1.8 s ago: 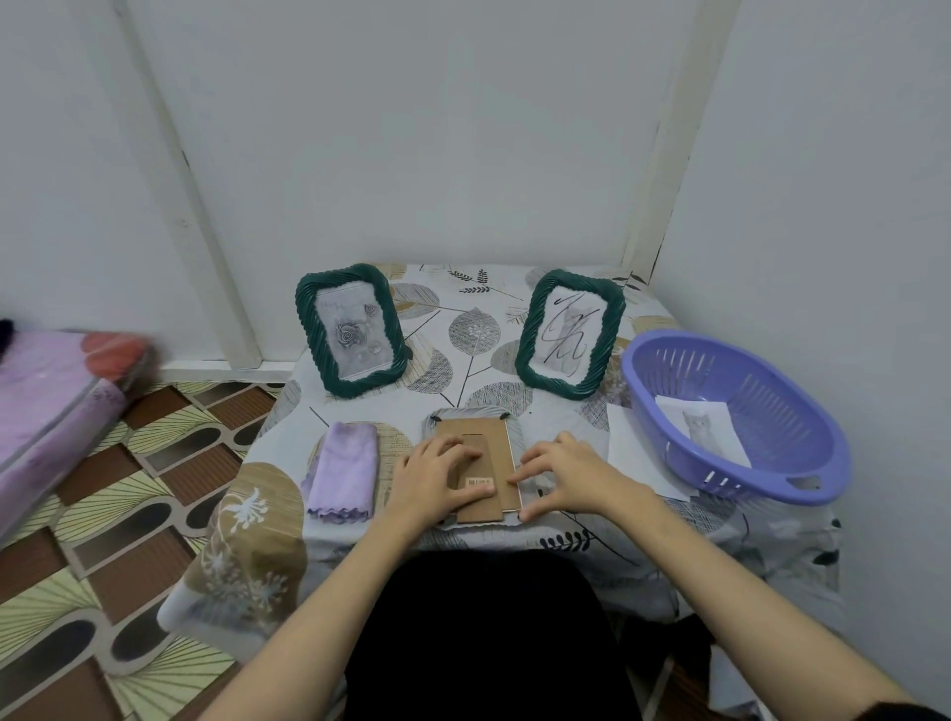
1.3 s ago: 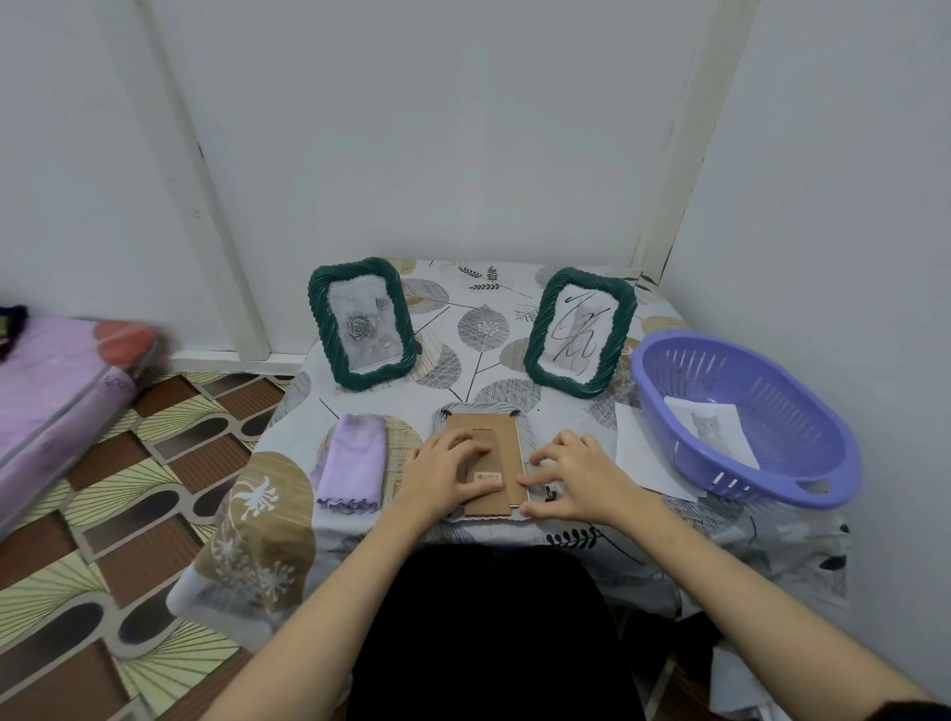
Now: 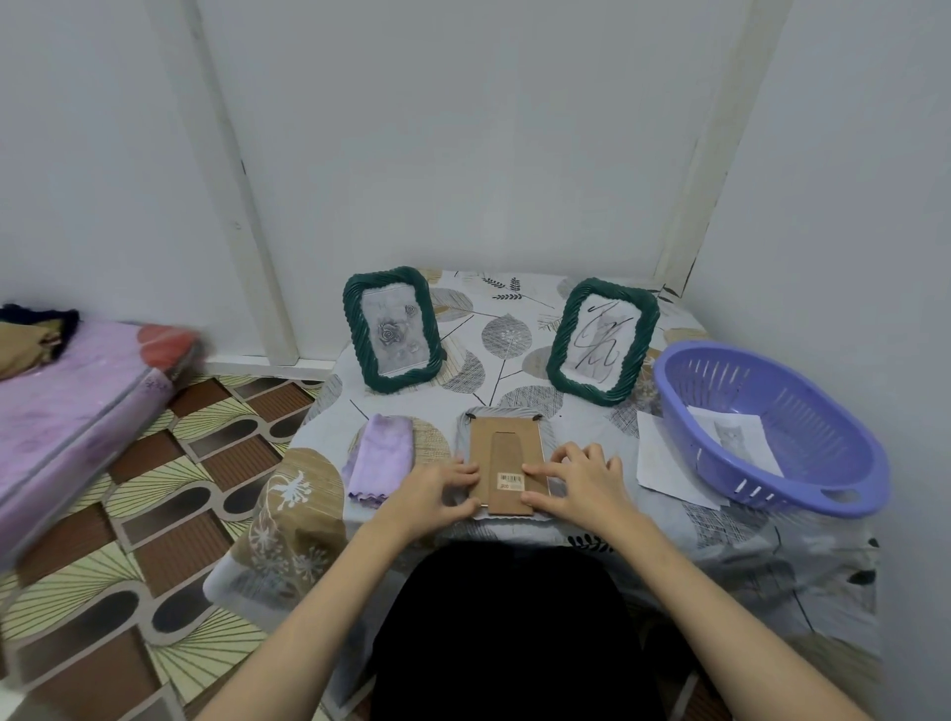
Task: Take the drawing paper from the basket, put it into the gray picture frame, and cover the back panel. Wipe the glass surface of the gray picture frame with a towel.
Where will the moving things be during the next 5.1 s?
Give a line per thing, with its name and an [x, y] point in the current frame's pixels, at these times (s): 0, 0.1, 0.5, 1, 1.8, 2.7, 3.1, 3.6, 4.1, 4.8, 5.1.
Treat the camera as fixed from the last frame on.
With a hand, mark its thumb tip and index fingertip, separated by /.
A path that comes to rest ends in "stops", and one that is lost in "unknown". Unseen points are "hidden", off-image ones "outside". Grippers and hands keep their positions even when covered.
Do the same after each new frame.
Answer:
gray picture frame: [504, 465] [504, 465] [508, 464] [504, 436] [525, 456] [529, 460] [529, 460] [523, 459] stops
lilac towel: [379, 458] [379, 458] [379, 458] [379, 458] [379, 458] [388, 453] [488, 434] [536, 461] [516, 436] [517, 447] [500, 444]
brown back panel of gray frame: [505, 465] [505, 465] [508, 463] [514, 435] hidden hidden hidden hidden hidden hidden hidden
left hand: [480, 499]/[478, 467] [478, 494]/[478, 468] [469, 456]/[462, 432] [433, 396]/[469, 409] [521, 528]/[485, 435] [398, 442]/[355, 450] [477, 410]/[488, 437] [517, 471]/[482, 423] [501, 516]/[484, 422] stops
right hand: [519, 493]/[523, 463] [518, 492]/[523, 463] [528, 475]/[539, 437] [492, 463]/[510, 398] [540, 492]/[572, 436] [546, 511]/[577, 455] [524, 447]/[542, 435] [548, 476]/[551, 470] [513, 437]/[513, 415] [536, 473]/[525, 451] [498, 452]/[493, 441]

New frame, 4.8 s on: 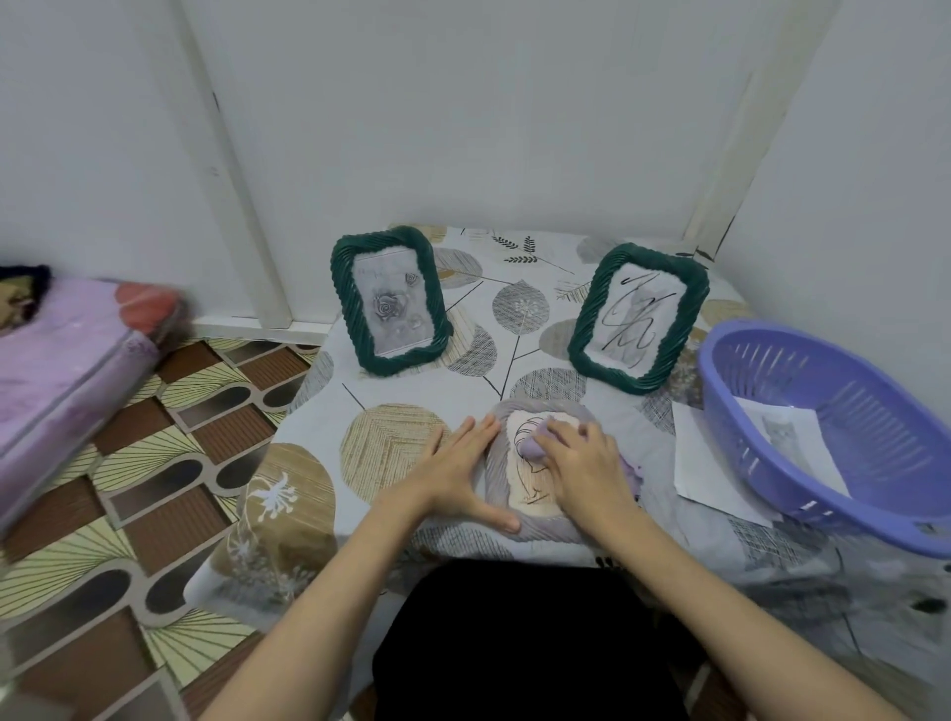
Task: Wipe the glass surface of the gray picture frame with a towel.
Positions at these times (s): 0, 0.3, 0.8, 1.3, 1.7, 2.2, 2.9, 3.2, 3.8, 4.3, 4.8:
lilac towel: [535, 444] [517, 444] [530, 493] [549, 484] [551, 488] [571, 475] [573, 461] [579, 469] [532, 431] [522, 434] [581, 494]
right hand: [556, 474]/[544, 448] [515, 454]/[508, 438] [520, 506]/[509, 489] [534, 489]/[535, 478] [542, 492]/[540, 484] [564, 465]/[562, 460] [567, 450]/[569, 443] [567, 475]/[572, 464] [526, 414]/[527, 403] [506, 419]/[507, 409] [565, 468]/[583, 454]

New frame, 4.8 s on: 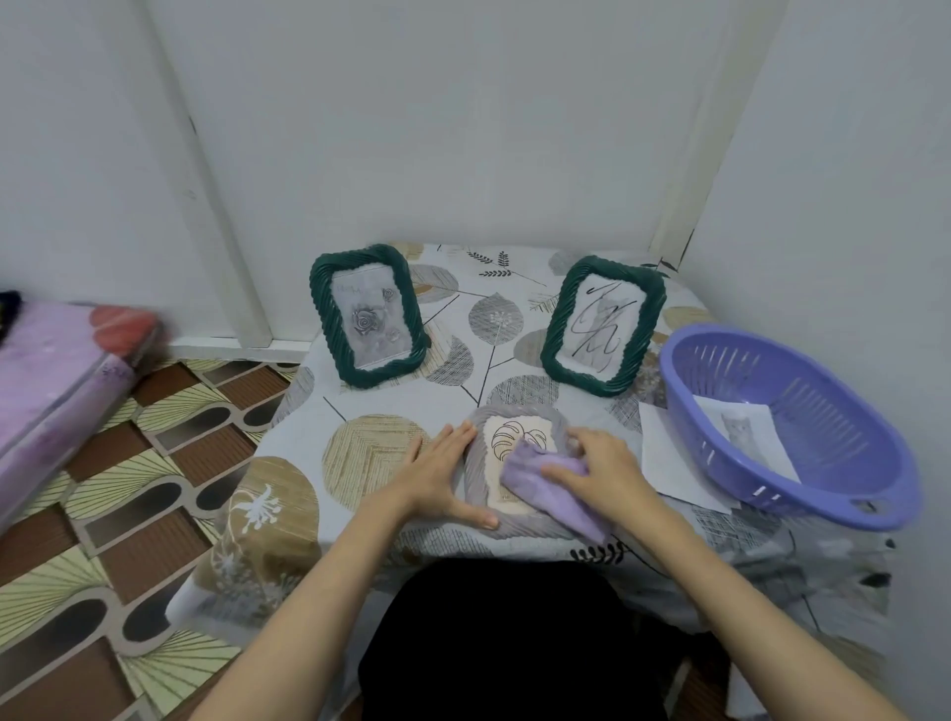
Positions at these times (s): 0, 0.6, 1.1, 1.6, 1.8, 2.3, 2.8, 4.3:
gray picture frame: [520, 470] [532, 493] [520, 468] [523, 465] [523, 454] [519, 415] [505, 386] [484, 302]
lilac towel: [547, 486] [503, 437] [393, 449] [380, 455] stops
left hand: [500, 524]/[477, 421] [502, 443]/[479, 373] [398, 450]/[396, 421] [497, 480]/[472, 425] [499, 474]/[459, 397] [480, 430]/[458, 338] [468, 403]/[448, 319] [455, 322]/[448, 253]
right hand: [538, 468]/[556, 454] [520, 450]/[513, 434] [563, 461]/[571, 446] [555, 464]/[571, 444] [562, 460]/[580, 430] [554, 430]/[582, 356] [541, 359]/[572, 298] [509, 307]/[528, 245]

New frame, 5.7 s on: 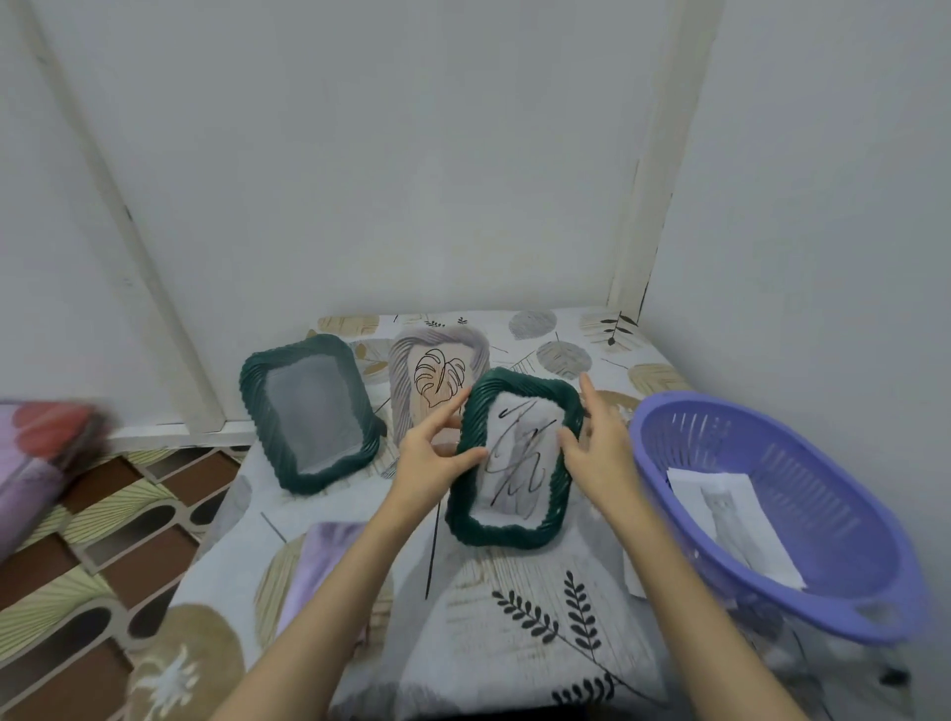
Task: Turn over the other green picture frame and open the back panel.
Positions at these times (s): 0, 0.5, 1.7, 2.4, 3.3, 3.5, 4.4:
green picture frame: [516, 458] [513, 505] [479, 595] [477, 596] [475, 593] [475, 589] [480, 596]
paper with scribble drawing: [517, 459] [516, 519] hidden hidden hidden hidden hidden
left hand: [487, 452]/[471, 381] [523, 504]/[512, 436] [430, 512]/[425, 496] [435, 519]/[432, 496] [451, 693]/[439, 650] [452, 688]/[440, 650] [433, 601]/[441, 629]
right hand: [554, 424]/[577, 366] [500, 424]/[536, 396] [501, 511]/[498, 488] [518, 530]/[509, 502] [521, 677]/[526, 643] [522, 671]/[526, 638] [535, 588]/[525, 615]

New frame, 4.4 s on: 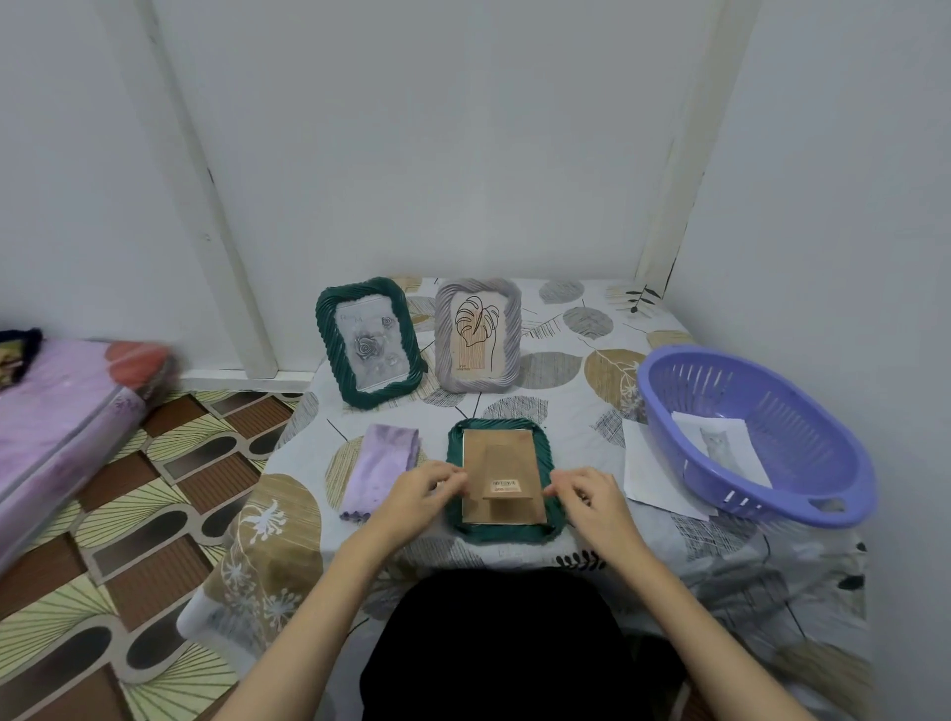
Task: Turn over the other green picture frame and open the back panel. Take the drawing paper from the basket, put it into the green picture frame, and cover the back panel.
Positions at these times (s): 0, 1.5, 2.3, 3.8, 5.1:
brown back panel of green frame: [501, 477] [601, 469] [583, 472] stops
paper with scribble drawing: hidden [488, 471] [486, 472] [645, 452] [652, 470]
purple plastic basket: [755, 434] [755, 434] [755, 434] [781, 420] [750, 430]
left hand: [466, 479]/[471, 499] [461, 480]/[449, 444] [464, 485]/[446, 450] [646, 468]/[635, 423] [698, 427]/[659, 386]
right hand: [548, 477]/[538, 496] [626, 481]/[622, 439] [506, 482]/[532, 489] [723, 424]/[710, 390] [733, 444]/[763, 433]

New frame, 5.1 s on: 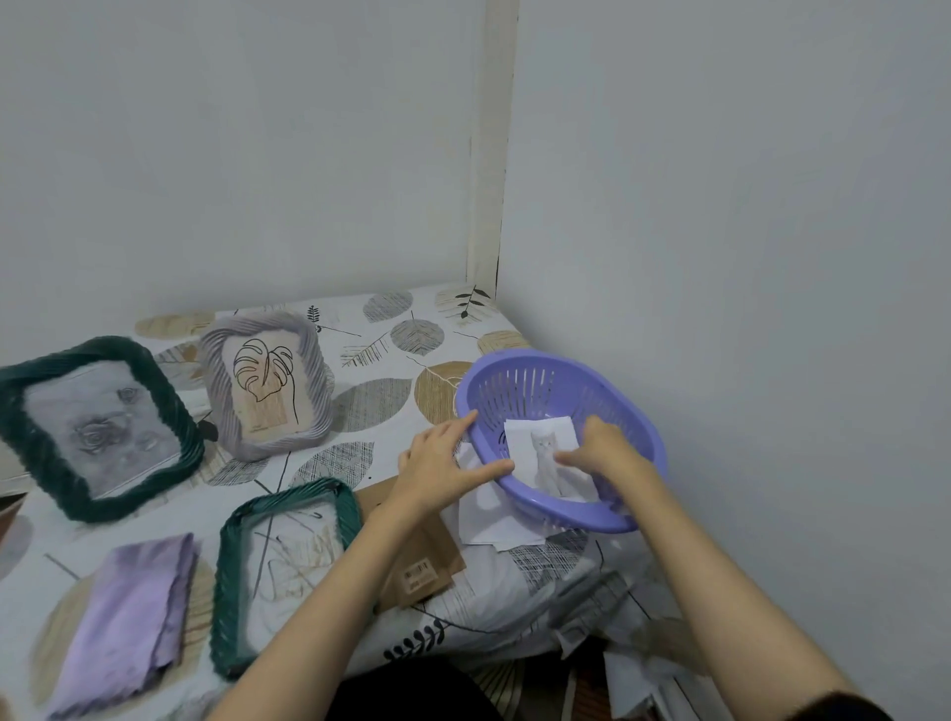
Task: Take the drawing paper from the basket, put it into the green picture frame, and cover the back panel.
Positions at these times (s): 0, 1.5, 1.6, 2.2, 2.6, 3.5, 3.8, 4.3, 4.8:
brown back panel of green frame: [412, 550] [412, 550] [412, 550] [412, 550] [412, 550] [412, 550] [412, 550] [412, 550] [384, 541]
paper with gray sketch: [548, 459] [305, 470] [286, 493] [303, 550] [301, 560] [299, 567] stops
left hand: [511, 456]/[477, 409] [257, 521]/[258, 466] [233, 537]/[235, 493] [258, 615]/[261, 554] [257, 620]/[259, 562] [258, 633]/[256, 536] [258, 636]/[257, 538] [259, 636]/[256, 535] [259, 630]/[255, 529]
right hand: [556, 454]/[582, 433] [335, 503]/[323, 457] [313, 526]/[297, 478] [335, 576]/[320, 531] [331, 589]/[320, 541] [294, 600]/[311, 528] [288, 596]/[311, 522] [330, 533]/[360, 486] [381, 524]/[414, 524]

